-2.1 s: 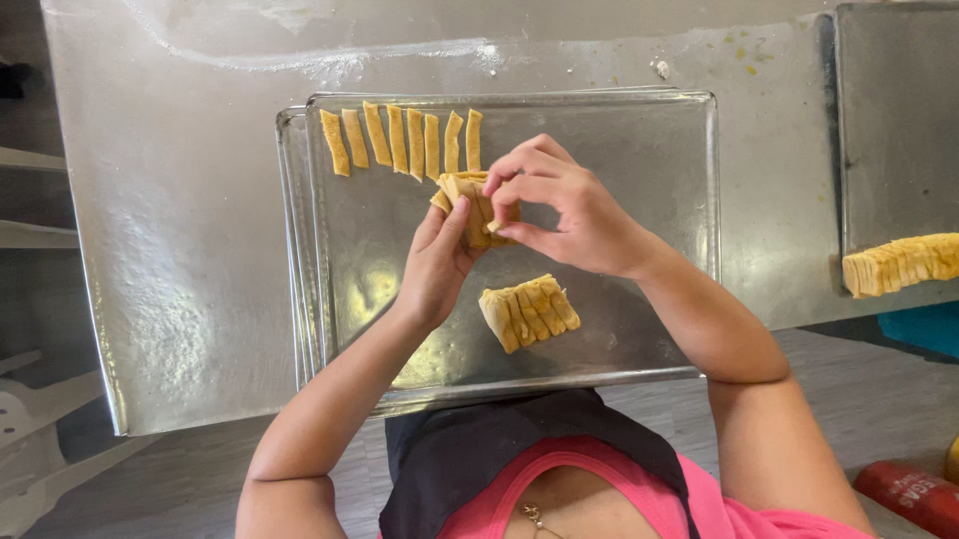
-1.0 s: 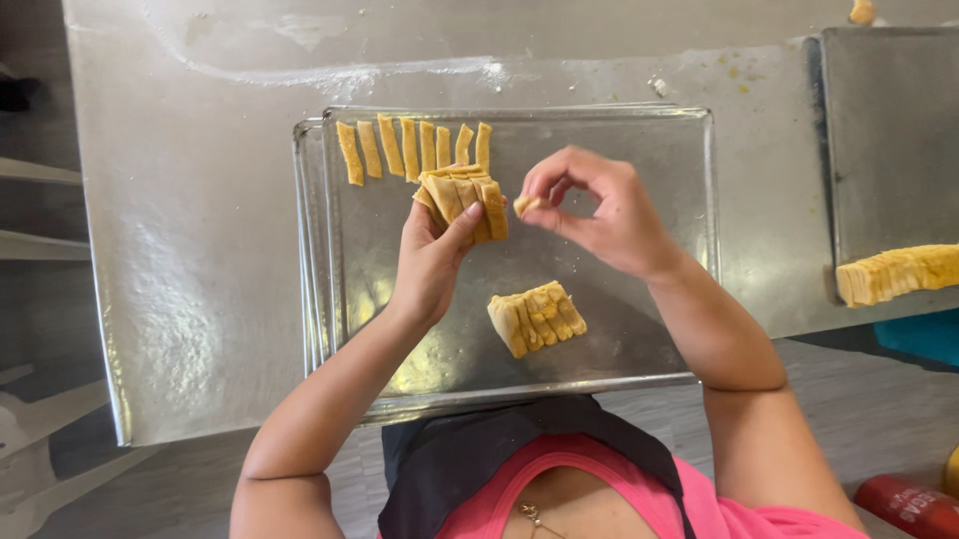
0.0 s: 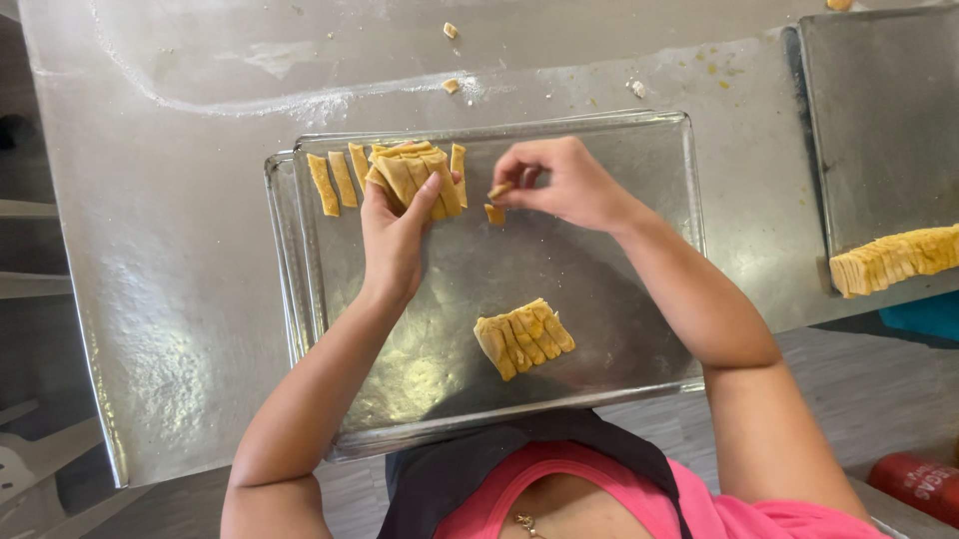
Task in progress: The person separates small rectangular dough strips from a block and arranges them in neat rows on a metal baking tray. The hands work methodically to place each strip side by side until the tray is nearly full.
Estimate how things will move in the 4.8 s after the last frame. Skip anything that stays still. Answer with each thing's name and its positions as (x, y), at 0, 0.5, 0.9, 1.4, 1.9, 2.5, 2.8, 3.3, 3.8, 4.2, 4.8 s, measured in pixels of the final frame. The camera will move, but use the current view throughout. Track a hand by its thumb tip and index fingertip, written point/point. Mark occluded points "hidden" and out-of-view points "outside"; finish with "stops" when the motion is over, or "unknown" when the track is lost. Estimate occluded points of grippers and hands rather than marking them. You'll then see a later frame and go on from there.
block of sliced dough strips: (414, 177) (429, 189) (442, 190) (449, 184) (427, 183) (452, 179) (457, 165) (460, 172) (434, 159) (462, 172) (438, 160)
short dough piece: (499, 190) (483, 153) (483, 158) (440, 170) (392, 183) stops
dough strip: hidden hidden hidden hidden (497, 182) hidden hidden hidden (474, 176) stops
dough strip: hidden hidden hidden hidden hidden (492, 182) (495, 203) (495, 165) stops
left hand: (433, 177)/(416, 154) (439, 189)/(428, 167) (451, 191)/(439, 164) (463, 182)/(453, 162) (432, 178)/(430, 163) (457, 170)/(451, 154) (466, 158)/(458, 150) (462, 167)/(464, 150) (450, 156)/(444, 132) (471, 173)/(470, 142) (447, 154)/(443, 128)
right hand: (491, 201)/(491, 188) (489, 169)/(482, 139) (487, 182)/(486, 150) (489, 189)/(477, 161) (495, 166)/(491, 150) (499, 164)/(489, 148) (512, 205)/(514, 193) (507, 148)/(501, 133) (533, 177)/(533, 166) (512, 159)/(508, 134) (522, 162)/(525, 149)

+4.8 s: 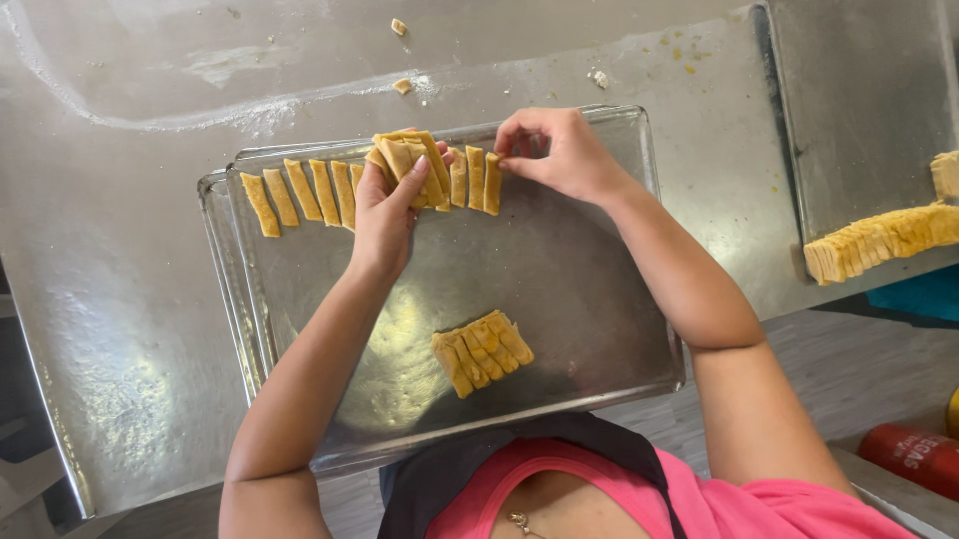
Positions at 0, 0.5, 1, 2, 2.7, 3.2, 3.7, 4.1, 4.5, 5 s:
block of sliced dough strips: (411, 166) (434, 163) (433, 140) (453, 156) (427, 184) (456, 185) (462, 182) (484, 180) (460, 176) (498, 175)
dough strip: hidden hidden hidden (503, 179) (476, 191) stops
left hand: (419, 160)/(414, 134) (445, 162)/(441, 130) (450, 139)/(442, 111) (467, 155)/(466, 130) (423, 163)/(439, 155) (458, 174)/(465, 157) (445, 172)/(452, 150) (483, 179)/(473, 146) (453, 164)/(446, 141) (493, 163)/(486, 139)
right hand: (497, 166)/(498, 152) (490, 209)/(486, 174) (487, 152)/(487, 141) (502, 159)/(502, 143) (499, 209)/(501, 194) (473, 183)/(472, 163) (491, 172)/(502, 140) (507, 184)/(506, 159) (523, 181)/(522, 163) (524, 175)/(526, 164)

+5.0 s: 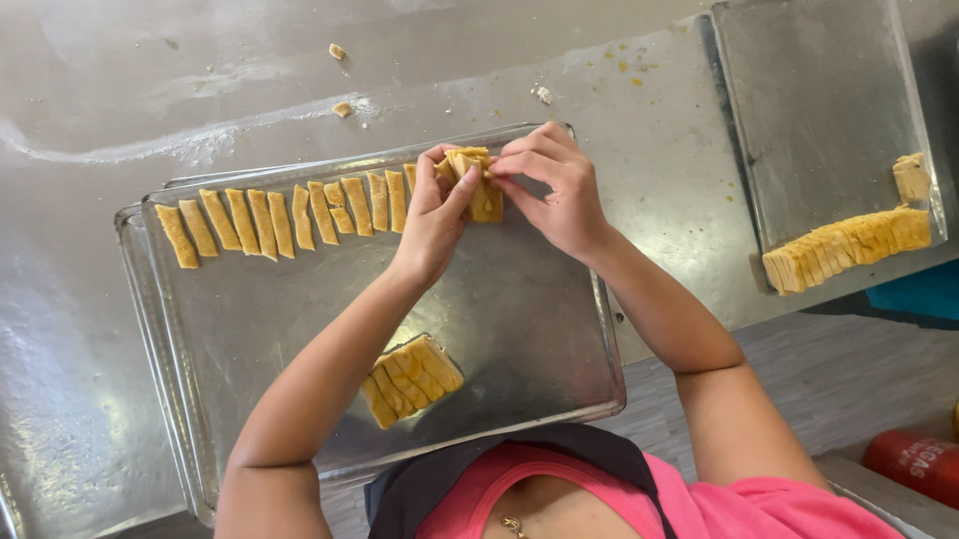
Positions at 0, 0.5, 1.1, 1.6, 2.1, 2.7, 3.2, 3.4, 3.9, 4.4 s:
block of sliced dough strips: (474, 181) (470, 184) (464, 181) (491, 177) (485, 193) (496, 188) (467, 209) (426, 218) (333, 255) (340, 244)
dough strip: hidden hidden (523, 185) (523, 172) (522, 153) stops
dough strip: hidden hidden hidden hidden (521, 168) (534, 141) (540, 152) stops
dough strip: hidden hidden hidden hidden hidden hidden hidden hidden (363, 254) (327, 265)
left hand: (469, 170)/(461, 147) (460, 174)/(461, 159) (458, 167)/(457, 157) (486, 163)/(488, 145) (486, 180)/(483, 163) (500, 173)/(497, 156) (453, 190)/(465, 174) (411, 205)/(418, 186) (317, 245)/(324, 226) (321, 233)/(333, 215)
right hand: (497, 179)/(498, 167) (507, 154)/(508, 134) (526, 172)/(524, 157) (510, 171)/(517, 159) (522, 143)/(523, 127) (532, 177)/(534, 159) (491, 203)/(489, 179) (438, 207)/(439, 197) (379, 227)/(381, 213) (383, 256)/(387, 246)

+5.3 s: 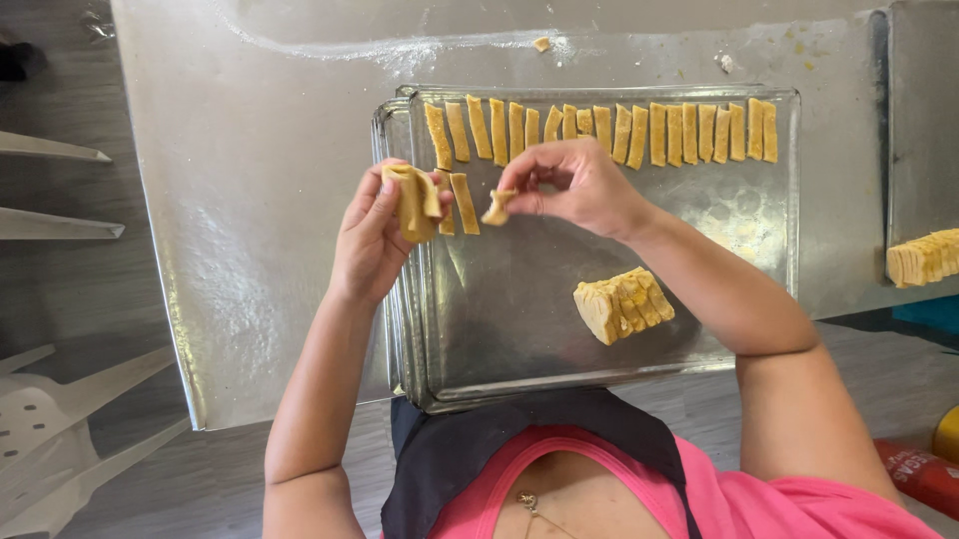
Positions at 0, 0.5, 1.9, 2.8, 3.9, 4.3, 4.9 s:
block of sliced dough strips: (414, 201) (445, 203) (485, 210) (491, 203) (472, 185) (512, 190) (520, 186)
dough strip: (498, 207) (380, 197) stops
dough strip: hidden hidden hidden (526, 195) (549, 212) stops
dough strip: hidden hidden hidden hidden hidden (546, 189) (514, 195)
left hand: (385, 177)/(406, 165) (437, 187)/(450, 168) (476, 204)/(485, 168) (487, 187)/(492, 164) (452, 162)/(470, 141) (505, 168)/(517, 138) (517, 179)/(512, 157)
right hand: (514, 208)/(507, 199) (480, 202)/(477, 175) (500, 211)/(493, 181) (513, 209)/(525, 190) (545, 214)/(539, 197) (530, 178)/(539, 158) (544, 174)/(549, 149)

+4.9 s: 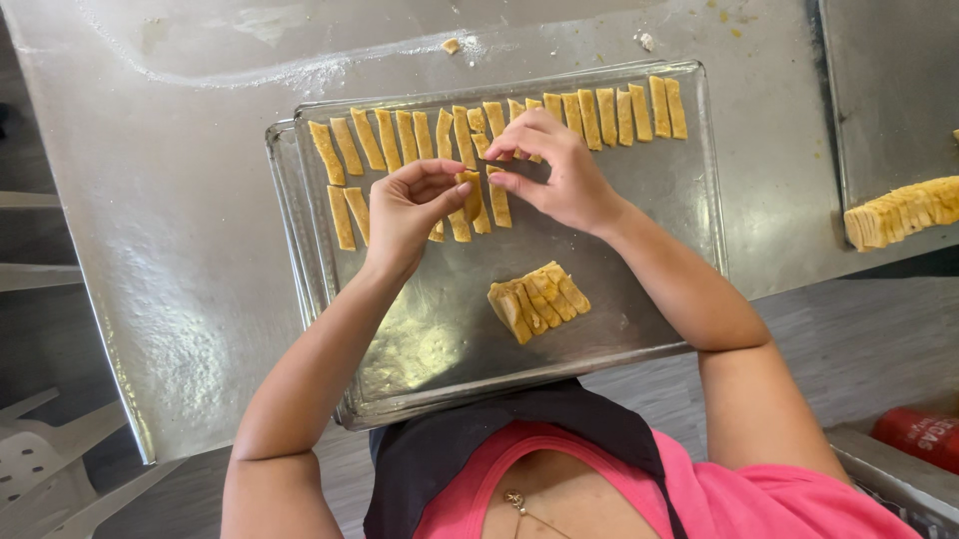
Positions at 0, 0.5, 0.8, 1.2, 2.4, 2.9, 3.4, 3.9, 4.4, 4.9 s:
block of sliced dough strips: (538, 301) (538, 301) (538, 301) (538, 301) (538, 301) (538, 301) (464, 342) (463, 319) (468, 293) (467, 311)
dough strip: hidden (495, 196) (491, 189) (485, 203) (440, 203) stops
dough strip: hidden (490, 196) (486, 173) (471, 182) (463, 200) stops
dough strip: hidden hidden hidden hidden hidden (485, 295) (466, 196) stops
left hand: (466, 188)/(460, 167) (477, 171)/(473, 155) (481, 167)/(476, 146) (460, 167)/(454, 153) (472, 252)/(471, 225) (488, 291)/(480, 262) (486, 340)/(467, 278) (491, 324)/(456, 270) (493, 300)/(469, 242) (510, 347)/(483, 241)
right hand: (490, 181)/(491, 157) (493, 180)/(504, 174) (495, 183)/(497, 167) (495, 214)/(504, 208) (508, 293)/(489, 265) (513, 276)/(507, 262) (510, 205)/(506, 177) (506, 303)/(500, 259) (508, 289)/(508, 245) (526, 293)/(529, 263)

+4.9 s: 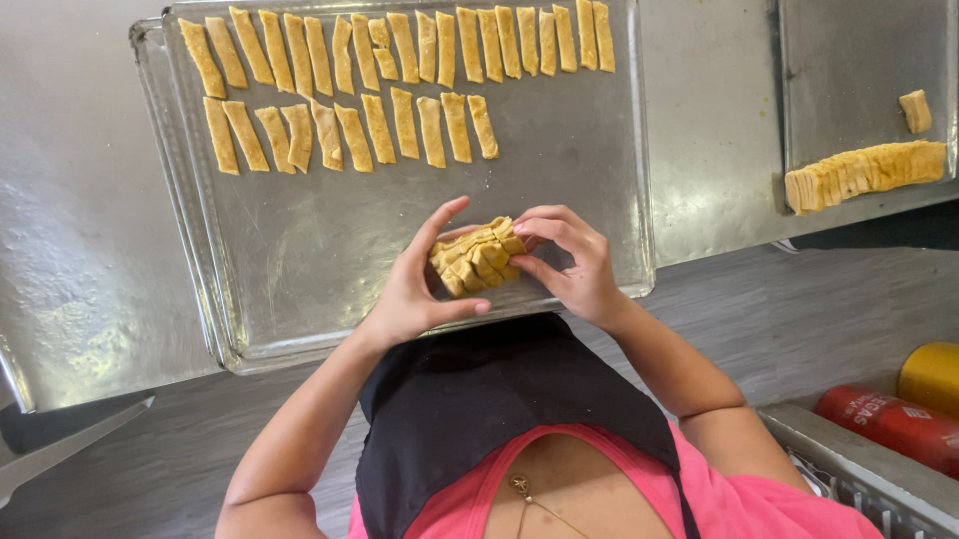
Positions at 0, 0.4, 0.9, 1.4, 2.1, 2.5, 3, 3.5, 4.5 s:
block of sliced dough strips: (477, 256) (461, 243) (463, 217) (444, 205) (444, 201) (456, 195) (462, 191) stops
dough strip: hidden hidden (509, 228) (515, 146) (493, 130) stops
dough strip: hidden hidden hidden hidden (533, 194) (507, 135) stops
dough strip: hidden hidden hidden hidden hidden hidden (516, 196) (519, 138) (519, 138)
left hand: (488, 311)/(462, 199) (485, 279)/(450, 193) (471, 230)/(448, 185) (460, 231)/(429, 175) (460, 224)/(429, 169) (474, 224)/(448, 166) (483, 221)/(455, 164) (485, 225)/(460, 166) (484, 227)/(468, 166)
right hand: (507, 255)/(512, 223) (509, 238)/(506, 214) (512, 227)/(516, 211) (515, 142)/(527, 130) (534, 182)/(535, 169) (506, 194)/(503, 160) (518, 213)/(527, 198) (530, 177)/(522, 145) (525, 146)/(524, 131)

